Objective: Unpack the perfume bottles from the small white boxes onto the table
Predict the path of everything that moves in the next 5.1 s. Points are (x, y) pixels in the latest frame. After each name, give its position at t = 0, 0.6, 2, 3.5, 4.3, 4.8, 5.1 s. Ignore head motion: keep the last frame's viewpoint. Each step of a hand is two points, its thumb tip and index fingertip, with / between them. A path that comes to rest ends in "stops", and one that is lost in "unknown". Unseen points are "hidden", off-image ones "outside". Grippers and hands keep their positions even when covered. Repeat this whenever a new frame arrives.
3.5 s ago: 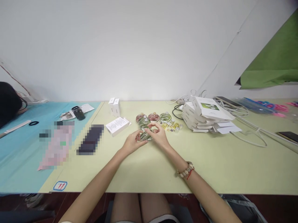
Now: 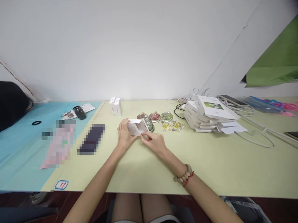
small white perfume box: (136, 128) (139, 122) (233, 107) (219, 94) (218, 101) stops
left hand: (138, 135)/(129, 120) (132, 132)/(126, 118) (130, 131)/(123, 119) (133, 129)/(129, 117) (128, 130)/(126, 123) (125, 118)/(121, 112) (125, 119)/(121, 113)
right hand: (143, 136)/(142, 137) (151, 130)/(150, 129) (239, 115)/(239, 114) (223, 106)/(226, 93) (149, 126)/(145, 125) (154, 127)/(150, 126) (156, 126)/(153, 124)

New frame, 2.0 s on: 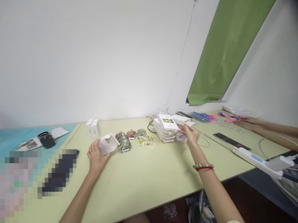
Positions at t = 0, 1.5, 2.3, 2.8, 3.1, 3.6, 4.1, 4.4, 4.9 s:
small white perfume box: (179, 121) (169, 113) (170, 117) stops
small white perfume box: (95, 129) (95, 129) (95, 129) (95, 129) (94, 129) (95, 137) (99, 139) (101, 151) (113, 156)
left hand: (108, 152)/(100, 140) (109, 149)/(105, 137) (106, 151)/(103, 143) (102, 139)/(99, 133) (103, 140)/(99, 134) (100, 147)/(96, 143) (96, 147)/(95, 141) (94, 150)/(99, 147) (107, 150)/(112, 151)
right hand: (183, 126)/(184, 125) (172, 121)/(171, 112) (124, 144)/(121, 143) (129, 144)/(126, 143) (131, 142)/(128, 141) (132, 143)/(129, 143) (131, 145)/(127, 147) (128, 148)/(124, 147) (118, 160)/(117, 156)

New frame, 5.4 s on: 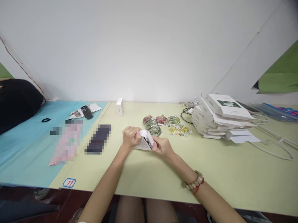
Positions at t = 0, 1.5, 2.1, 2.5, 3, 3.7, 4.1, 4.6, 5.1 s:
small white perfume box: (145, 141) (141, 137) (141, 140) (140, 137) (142, 142) (134, 136) (128, 133) (121, 129) (121, 129)
white cardboard box liner: hidden hidden hidden (147, 134) (149, 138) (146, 134) (145, 133) (143, 132) (138, 130)
gold spray pump: hidden hidden hidden hidden hidden (153, 133) (154, 132) (160, 129) (149, 134)
left hand: (139, 131)/(141, 134) (133, 128)/(136, 133) (137, 129)/(137, 135) (135, 127)/(136, 134) (139, 131)/(137, 136) (132, 125)/(131, 132) (132, 124)/(131, 125) (143, 140)/(147, 125) (140, 140)/(143, 124)
right hand: (153, 143)/(147, 139) (149, 142)/(144, 135) (146, 145)/(145, 142) (151, 141)/(146, 137) (147, 144)/(143, 139) (152, 137)/(149, 131) (155, 136)/(151, 129) (162, 131)/(160, 125) (150, 137)/(149, 132)

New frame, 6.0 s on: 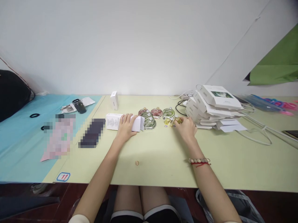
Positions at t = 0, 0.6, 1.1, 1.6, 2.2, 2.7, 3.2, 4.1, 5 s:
gold spray pump: (178, 121) (176, 122) (175, 123) (173, 122) (171, 122) stops
small gold collar ring: (137, 163) (137, 163) (137, 163) (137, 163) (137, 156) (147, 137) (154, 132) (168, 123) (167, 121)
right hand: (176, 121)/(179, 120) (173, 121)/(176, 119) (171, 121)/(174, 120) (152, 130)/(152, 129) (138, 159)/(135, 157) (148, 140)/(147, 138) (154, 134)/(155, 132) (170, 123)/(169, 122) (165, 121)/(166, 121)

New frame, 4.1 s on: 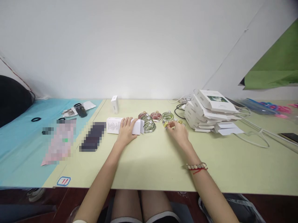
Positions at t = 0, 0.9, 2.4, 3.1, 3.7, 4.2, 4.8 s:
small white perfume box: (115, 126) (115, 126) (119, 128) stops
white cardboard box liner: (133, 126) (133, 128) (138, 130) stops
left hand: (136, 134)/(138, 120) (137, 135)/(137, 123) (144, 137)/(144, 125) (145, 140)/(146, 126) unknown
right hand: (169, 126)/(169, 126) (165, 124)/(165, 124) (142, 136)/(142, 133) (145, 133)/(143, 133) (146, 135)/(145, 135) (146, 135)/(146, 135) (146, 137)/(145, 131)

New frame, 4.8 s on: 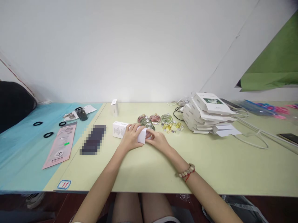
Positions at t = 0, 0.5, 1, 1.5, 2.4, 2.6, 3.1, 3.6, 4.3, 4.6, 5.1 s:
small white perfume box: (121, 130) (121, 130) (120, 129) (112, 128) stops
white cardboard box liner: (138, 134) (138, 134) (135, 132) (129, 127) stops
round green glass perfume bottle: (149, 134) (147, 134) (145, 132) (144, 132) (139, 150) (141, 149) (144, 146) (154, 142) (159, 139) (164, 131) (156, 121)
left hand: (143, 143)/(145, 128) (142, 142)/(145, 127) (140, 139)/(142, 124) (133, 134)/(133, 121) (135, 133)/(133, 121) (135, 132)/(133, 121) (135, 133)/(133, 122) (135, 132)/(133, 121) (135, 132)/(133, 121) (135, 132)/(133, 121) (135, 130)/(130, 119)
right hand: (145, 140)/(144, 134) (145, 137)/(143, 134) (147, 135)/(146, 132) (151, 133)/(148, 129) (137, 157)/(134, 150) (138, 155)/(136, 147) (140, 156)/(140, 143) (156, 144)/(154, 136) (160, 148)/(160, 134) (167, 135)/(162, 126) (160, 125)/(156, 119)

